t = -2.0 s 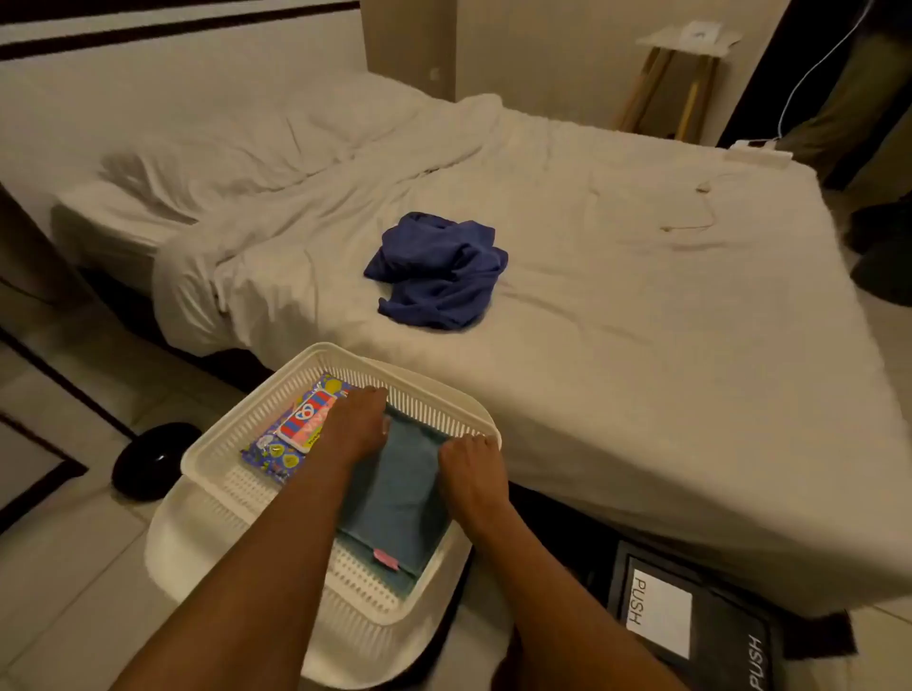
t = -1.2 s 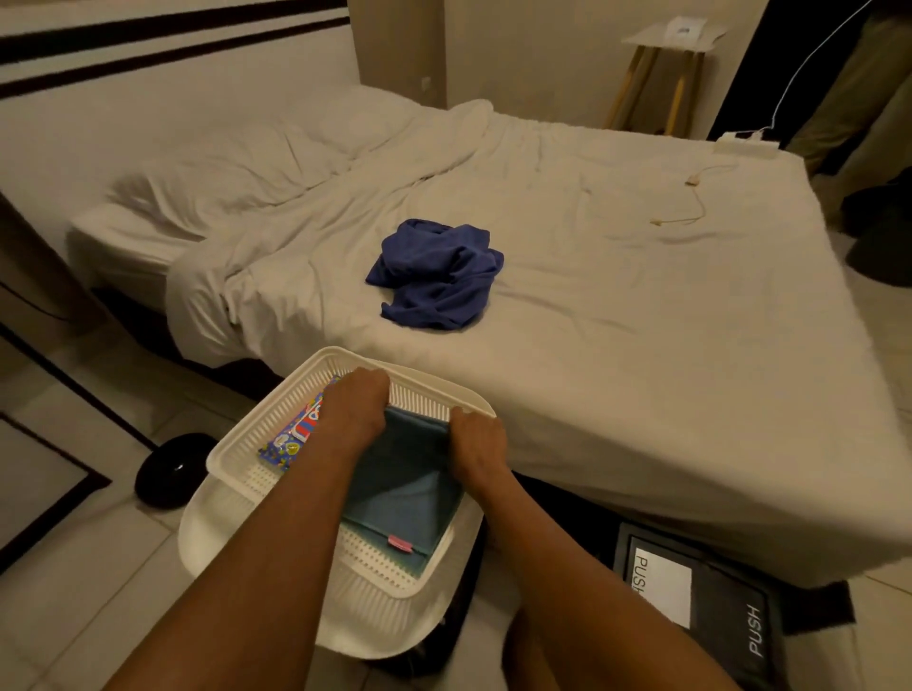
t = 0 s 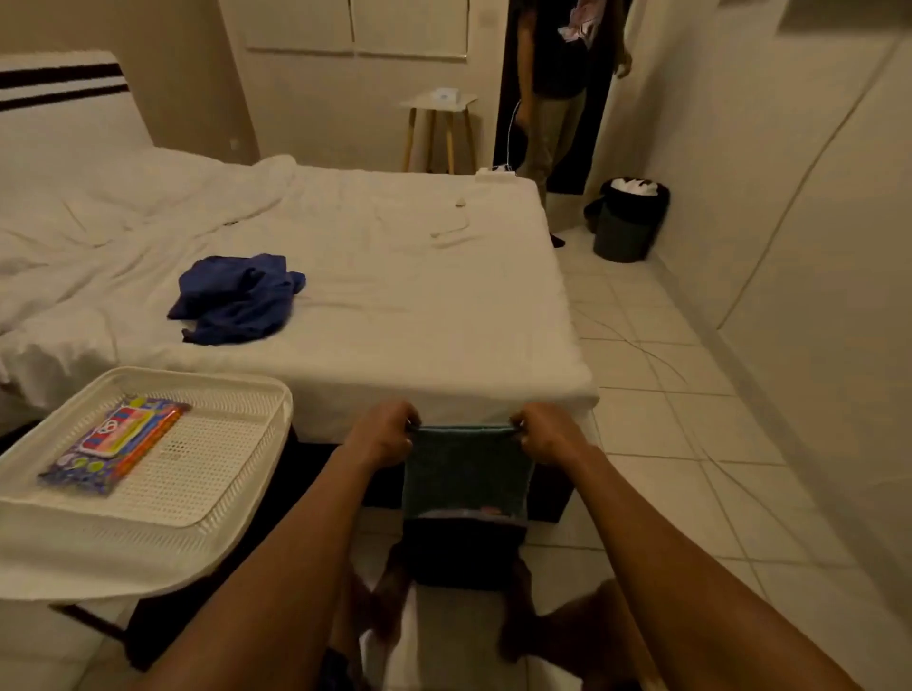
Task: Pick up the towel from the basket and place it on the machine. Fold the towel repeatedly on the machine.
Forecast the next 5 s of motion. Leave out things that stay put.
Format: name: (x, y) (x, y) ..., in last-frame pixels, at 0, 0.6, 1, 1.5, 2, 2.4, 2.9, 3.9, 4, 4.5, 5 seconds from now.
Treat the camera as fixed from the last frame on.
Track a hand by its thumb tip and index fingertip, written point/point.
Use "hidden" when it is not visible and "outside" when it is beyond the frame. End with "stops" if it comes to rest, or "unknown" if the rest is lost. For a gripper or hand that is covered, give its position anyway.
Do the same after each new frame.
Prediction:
folded blue towel: (467, 473) (486, 493) (484, 486) (491, 491) (490, 483) (495, 491) (498, 485) (503, 501) (503, 492) (503, 496) (508, 490)
left hand: (401, 441)/(414, 426) (441, 450)/(442, 445) (433, 468)/(426, 455) (431, 476)/(425, 451) (445, 473)/(438, 450) (452, 471)/(446, 444) (454, 478)/(444, 451) (458, 471)/(449, 444) stops
right hand: (518, 439)/(513, 434) (519, 448)/(522, 452) (466, 468)/(476, 443) (468, 476)/(479, 449) (463, 464)/(470, 437) (477, 474)/(488, 445) (478, 469)/(487, 438) (486, 493)/(503, 464) (488, 473)/(504, 446) (484, 493)/(502, 468) (490, 487)/(510, 463)

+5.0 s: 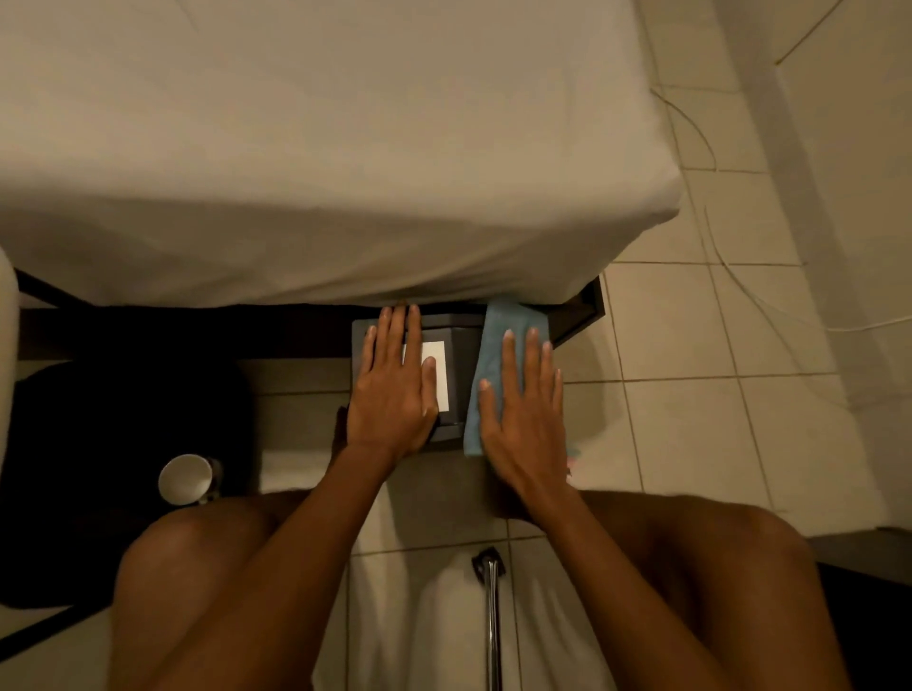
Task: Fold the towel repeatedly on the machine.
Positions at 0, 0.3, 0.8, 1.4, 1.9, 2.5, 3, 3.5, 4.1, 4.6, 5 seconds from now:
folded blue towel: (514, 385) (514, 377) (509, 387) (501, 395) (504, 399) (496, 395) (490, 382) (496, 382) (490, 376) (492, 378) (500, 388)
left hand: (429, 359)/(408, 308) (429, 358)/(408, 308) (429, 358)/(408, 310) (426, 357)/(406, 310) (421, 354)/(407, 307) (400, 369)/(388, 319) (402, 372)/(389, 321) (404, 370)/(393, 320) (402, 367)/(393, 319) (408, 355)/(396, 317) (421, 357)/(399, 307)
right hand: (486, 383)/(517, 336) (484, 375)/(517, 328) (474, 385)/(508, 338) (454, 395)/(494, 347) (458, 405)/(495, 358) (446, 397)/(472, 346) (443, 375)/(460, 326) (456, 374)/(469, 326) (440, 359)/(447, 310) (458, 351)/(478, 304) (467, 379)/(494, 325)

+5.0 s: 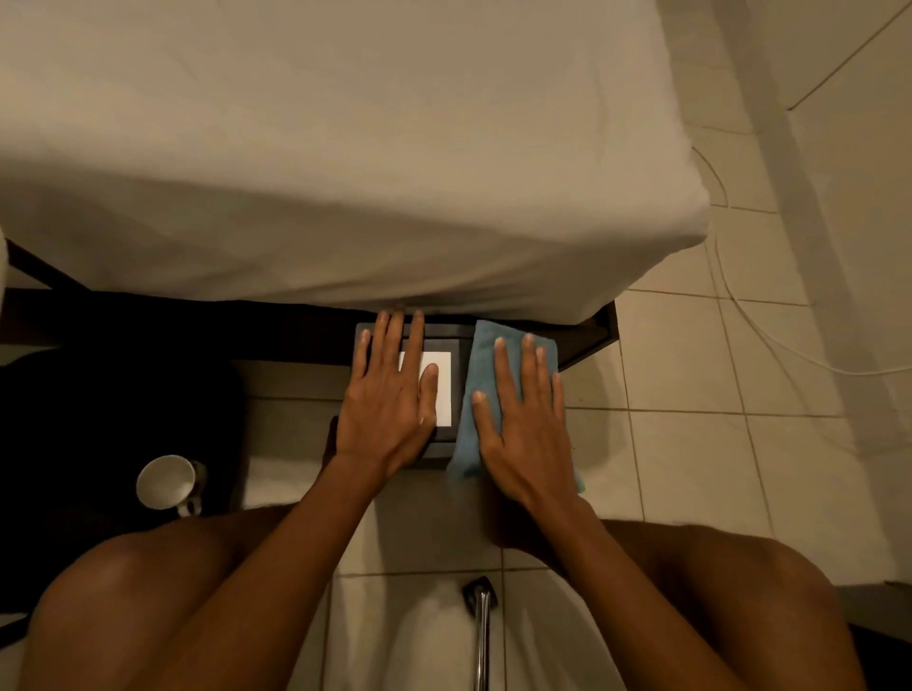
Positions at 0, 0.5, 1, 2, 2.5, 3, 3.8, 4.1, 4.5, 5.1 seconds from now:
right hand: (478, 393)/(509, 339) (488, 391)/(524, 343) (494, 407)/(528, 361) (488, 394)/(510, 342) (483, 384)/(511, 334) (497, 356)/(521, 312) (480, 385)/(495, 334) (477, 385)/(487, 333) (477, 374)/(490, 323) (466, 372)/(478, 321)

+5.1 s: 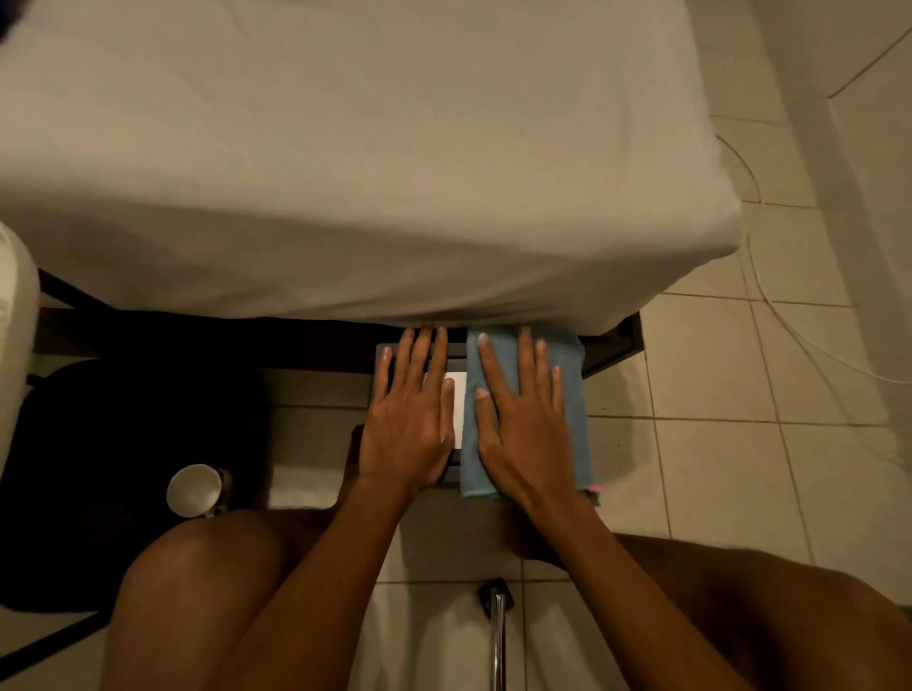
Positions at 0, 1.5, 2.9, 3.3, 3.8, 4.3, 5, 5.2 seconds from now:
folded blue towel: (526, 413) (540, 436) (534, 431) (531, 408) (529, 406) (532, 415) stops
right hand: (483, 391)/(495, 339) (503, 405)/(536, 357) (485, 404)/(507, 351) (490, 384)/(511, 334) stops

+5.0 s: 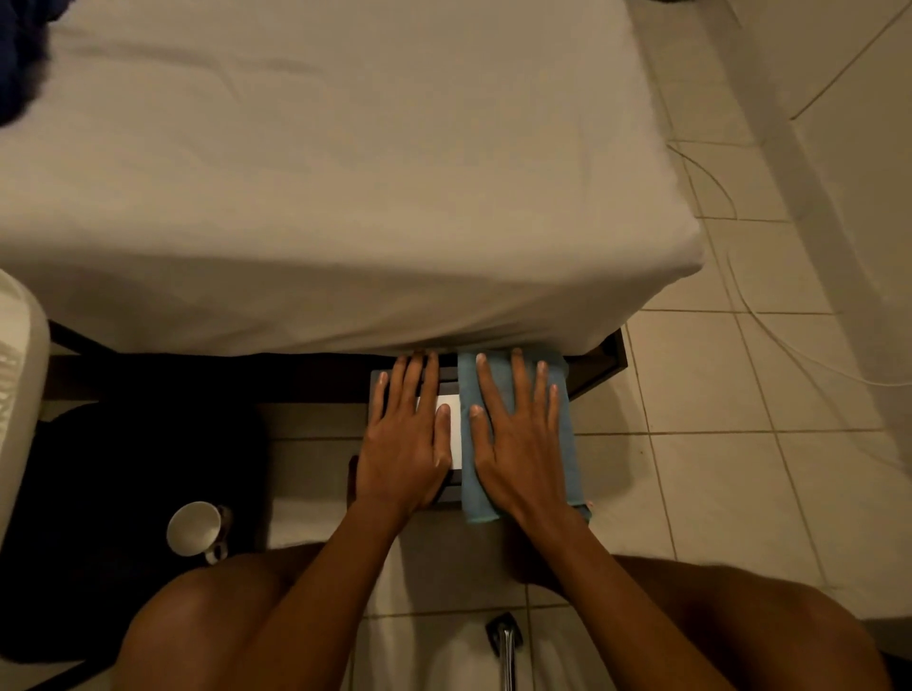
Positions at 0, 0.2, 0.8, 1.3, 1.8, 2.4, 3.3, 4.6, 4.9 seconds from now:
folded blue towel: (519, 435) (518, 435) (520, 435) (522, 455) (523, 453) (526, 435) (528, 461) (531, 459) (531, 438)
right hand: (479, 406)/(493, 355) (479, 407)/(490, 357) (468, 410)/(481, 357) (467, 446)/(481, 390) (471, 440)/(489, 384) (491, 408)/(515, 357) (490, 445)/(519, 392) (490, 432)/(516, 384) (492, 405)/(510, 358)

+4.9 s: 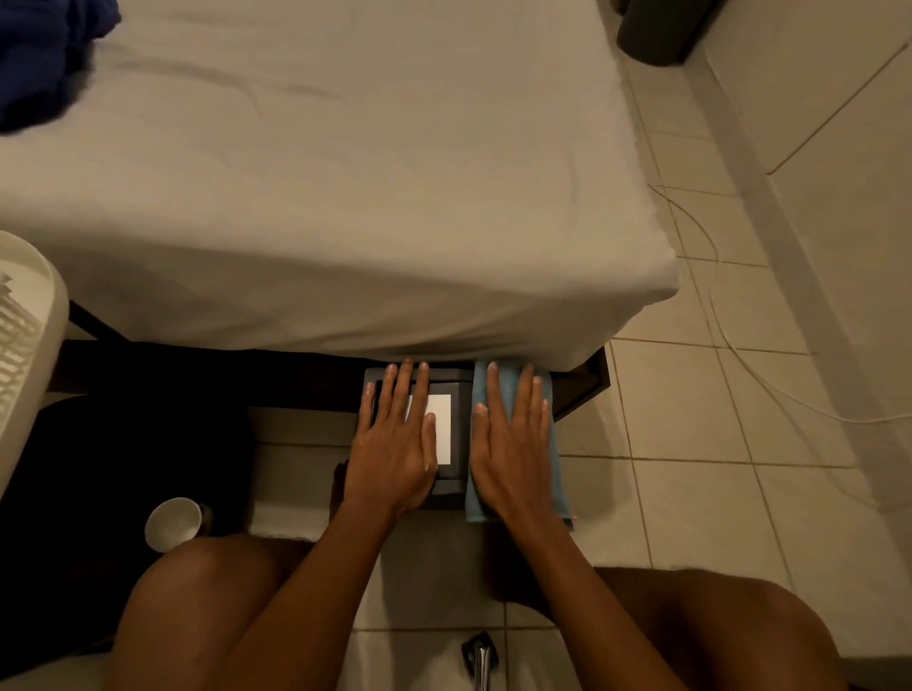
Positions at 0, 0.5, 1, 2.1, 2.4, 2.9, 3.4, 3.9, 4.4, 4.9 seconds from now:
right hand: (479, 408)/(499, 365) (476, 408)/(491, 365) (475, 397)/(491, 353) (479, 431)/(489, 382) (474, 417)/(488, 368) (479, 419)/(494, 370) (479, 400)/(497, 352) (480, 400)/(496, 355) (487, 414)/(503, 369) (477, 430)/(494, 383)

